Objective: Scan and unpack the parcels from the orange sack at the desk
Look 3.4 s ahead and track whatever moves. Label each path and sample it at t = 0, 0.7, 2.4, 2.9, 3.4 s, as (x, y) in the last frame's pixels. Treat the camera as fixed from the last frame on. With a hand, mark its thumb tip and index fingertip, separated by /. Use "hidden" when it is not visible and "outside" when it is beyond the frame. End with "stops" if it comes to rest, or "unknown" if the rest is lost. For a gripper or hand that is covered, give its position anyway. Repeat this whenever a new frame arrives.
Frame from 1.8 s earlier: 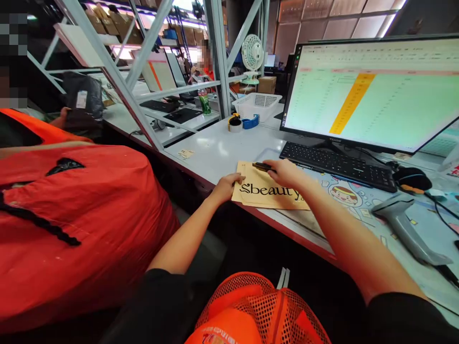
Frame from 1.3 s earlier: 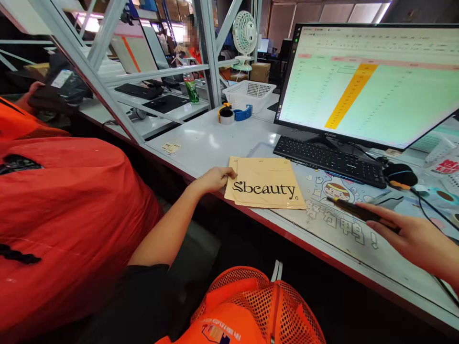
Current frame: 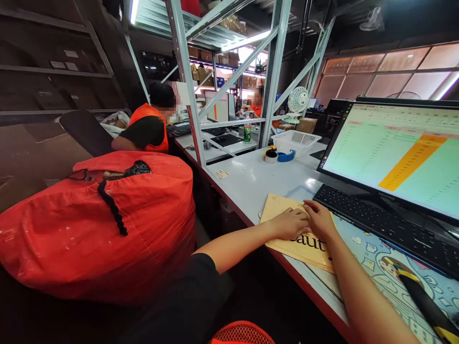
yellow Sbeauty mailer envelope: (298, 232) (300, 230) (260, 291) (271, 293) (203, 312)
flat tan product packet: hidden hidden hidden outside (236, 341)
pink Sbeauty card: hidden hidden (223, 313) (232, 311) (241, 309)
left hand: (311, 232)/(307, 228) (315, 238)/(301, 236) (240, 289)/(243, 295) (261, 290)/(272, 280) unknown

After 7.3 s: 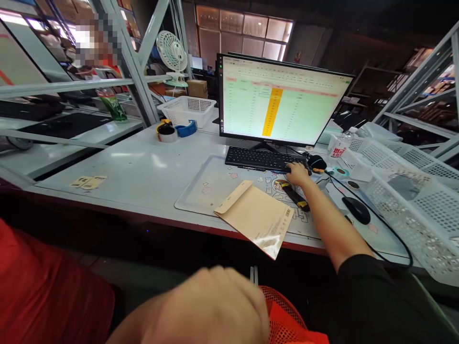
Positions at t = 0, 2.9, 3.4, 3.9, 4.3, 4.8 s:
grey barcode scanner: (321, 183) (321, 183) (318, 200) (314, 222) (309, 244) (298, 219)
brown Sbeauty cardboard box: hidden hidden hidden (216, 160) (250, 186) (249, 190)

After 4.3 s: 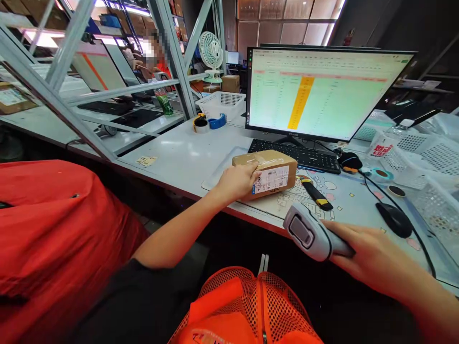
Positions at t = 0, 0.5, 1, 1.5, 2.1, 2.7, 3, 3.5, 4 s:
black and yellow utility knife: (315, 192) (315, 192) (315, 192) (315, 192) (315, 192) (315, 192) (315, 192) (315, 192) (308, 185)
grey barcode scanner: (314, 234) (306, 211) (310, 237) (291, 236) (302, 221) (338, 185) (341, 186) (345, 189) (351, 191)
left hand: (258, 172)/(257, 164) (258, 182)/(259, 172) (251, 194)/(252, 185) (254, 192)/(254, 188) (253, 191)/(254, 187) (251, 192)/(248, 185) stops
right hand: (333, 251)/(315, 223) (321, 222)/(311, 207) (329, 255)/(311, 234) (313, 244)/(301, 234) (322, 236)/(312, 225) (333, 192)/(346, 188) (317, 167)/(324, 162) (305, 162)/(310, 158) (308, 192)/(307, 182)

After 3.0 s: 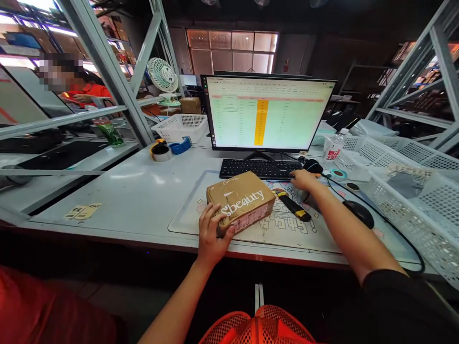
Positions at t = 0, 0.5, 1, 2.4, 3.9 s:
black and yellow utility knife: (292, 204) (292, 204) (287, 201) (298, 223) (297, 225)
grey barcode scanner: (314, 199) (318, 202) (322, 206) stops
brown Sbeauty cardboard box: (241, 203) (240, 203) (241, 202) (238, 205) (231, 186)
left hand: (231, 225)/(226, 217) (229, 225)/(226, 218) (231, 224)/(227, 218) (226, 222)/(217, 194) (232, 206)/(218, 175)
right hand: (290, 180)/(294, 174) (278, 176)/(281, 171) (287, 206)/(284, 195) (276, 197)/(281, 209) (300, 230)/(297, 228)

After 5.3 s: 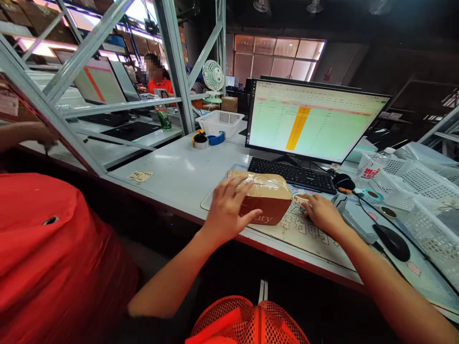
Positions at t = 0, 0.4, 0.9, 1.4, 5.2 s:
black and yellow utility knife: (304, 200) (313, 211) (325, 227) stops
left hand: (257, 207)/(249, 181) (263, 199)/(258, 193) (264, 197)/(258, 193) (263, 198)/(257, 193) (303, 250)/(292, 215)
right hand: (303, 202)/(303, 197) (259, 181)/(257, 178) (258, 179)/(259, 178) (263, 167)/(262, 168) unknown

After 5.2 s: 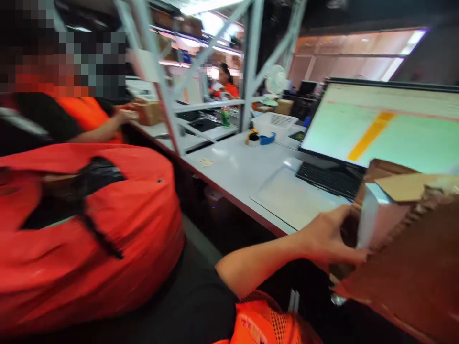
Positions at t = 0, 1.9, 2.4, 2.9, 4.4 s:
grey barcode scanner: hidden outside (433, 247) (453, 238) outside
white and pale blue product box: (377, 218) (340, 202) (349, 220) (336, 228) (319, 207)
left hand: (377, 269)/(362, 229) (335, 226)/(314, 193) (312, 215)/(336, 209) (300, 214)/(329, 221) (304, 218)/(294, 204)

